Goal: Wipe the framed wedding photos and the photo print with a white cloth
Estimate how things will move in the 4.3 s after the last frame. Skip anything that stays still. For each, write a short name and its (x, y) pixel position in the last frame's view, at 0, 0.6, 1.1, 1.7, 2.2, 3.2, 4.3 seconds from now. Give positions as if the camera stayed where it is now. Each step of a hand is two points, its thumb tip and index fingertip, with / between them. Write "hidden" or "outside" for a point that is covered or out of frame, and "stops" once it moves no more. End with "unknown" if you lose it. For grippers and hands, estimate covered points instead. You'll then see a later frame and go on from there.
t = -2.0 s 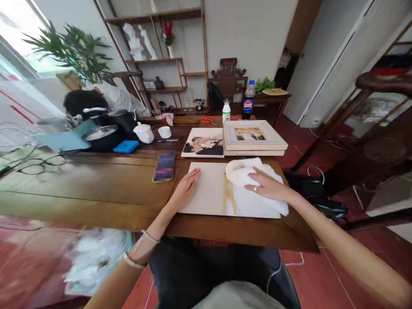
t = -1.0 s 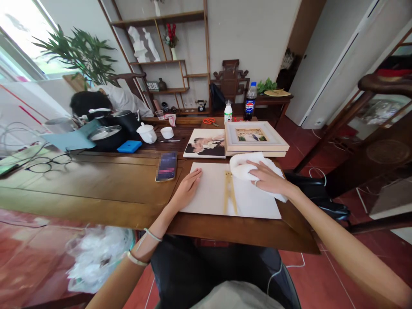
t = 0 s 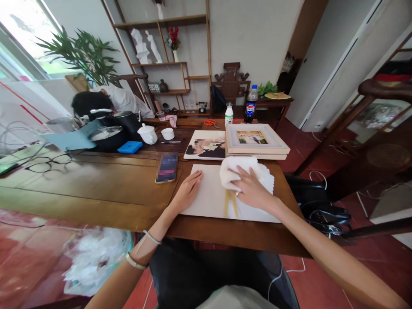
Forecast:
white cloth: (244, 175) (238, 177) (249, 176) (240, 174) (249, 177) (219, 189) (234, 174)
right hand: (238, 191)/(226, 187) (232, 189)/(224, 183) (237, 173)/(237, 170) (226, 170)/(224, 165) (235, 173)/(234, 172) (210, 212)/(202, 205) (225, 185)/(218, 180)

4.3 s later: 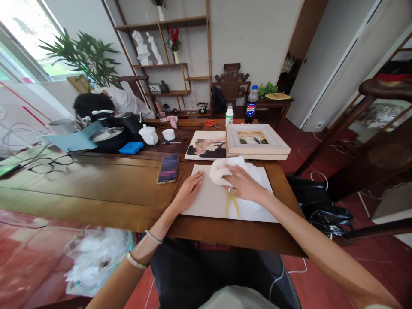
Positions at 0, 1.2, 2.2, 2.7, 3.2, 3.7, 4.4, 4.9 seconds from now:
white cloth: (234, 174) (254, 211) (260, 179) (266, 202) (259, 177) (267, 206) (270, 218) (256, 176)
right hand: (226, 186)/(219, 181) (269, 235)/(252, 239) (265, 194)/(257, 196) (253, 237)/(264, 236) (248, 184)/(249, 185) (268, 232)/(270, 237) (273, 248)/(268, 250) (244, 178)/(242, 176)

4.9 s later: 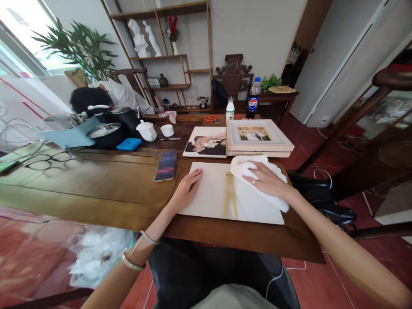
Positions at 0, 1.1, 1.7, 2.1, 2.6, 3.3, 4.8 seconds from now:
white cloth: (256, 175) (247, 197) (245, 181) (244, 177) (221, 168) (237, 173) (216, 200)
right hand: (243, 177)/(241, 175) (246, 228)/(238, 228) (230, 180)/(228, 177) (229, 169)/(231, 169) (206, 162)/(212, 166) (227, 187)/(220, 183) (212, 236)/(202, 230)

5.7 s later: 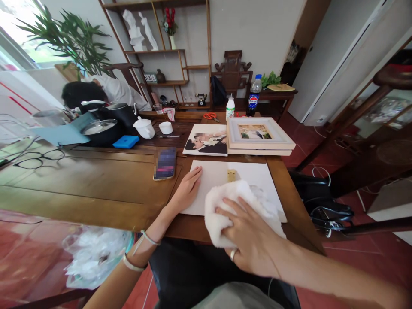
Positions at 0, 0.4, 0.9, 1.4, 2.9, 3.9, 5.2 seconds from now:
white cloth: (237, 212) (236, 175) (258, 180) (270, 210) (260, 173) (253, 189) (233, 173)
right hand: (224, 249)/(221, 238) (229, 195)/(222, 192) (252, 190)/(250, 187) (279, 237)/(274, 243) (256, 187)/(252, 186) (252, 218)/(241, 216) (219, 191)/(213, 183)

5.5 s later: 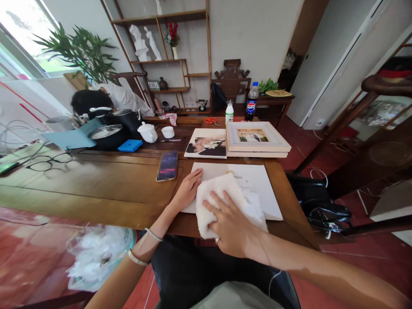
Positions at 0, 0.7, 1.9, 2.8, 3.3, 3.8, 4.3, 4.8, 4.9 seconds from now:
white cloth: (225, 203) hidden (245, 171) (231, 167) (231, 178) (225, 206) (235, 173) (234, 182) (235, 173)

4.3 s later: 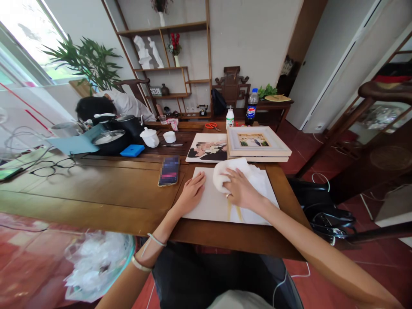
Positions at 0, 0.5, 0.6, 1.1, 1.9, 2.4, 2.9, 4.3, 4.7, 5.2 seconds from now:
white cloth: (237, 178) (236, 187) (236, 178) (237, 204) (262, 198) (264, 195) (261, 178) (263, 202) (256, 180) (258, 184)
right hand: (228, 195)/(222, 189) (235, 208)/(228, 203) (233, 195)/(226, 190) (241, 235)/(234, 233) (273, 217)/(269, 218) (265, 211)/(265, 213) (264, 196)/(258, 198) (258, 229)/(266, 233) (253, 196)/(257, 203) (255, 198)/(259, 206)

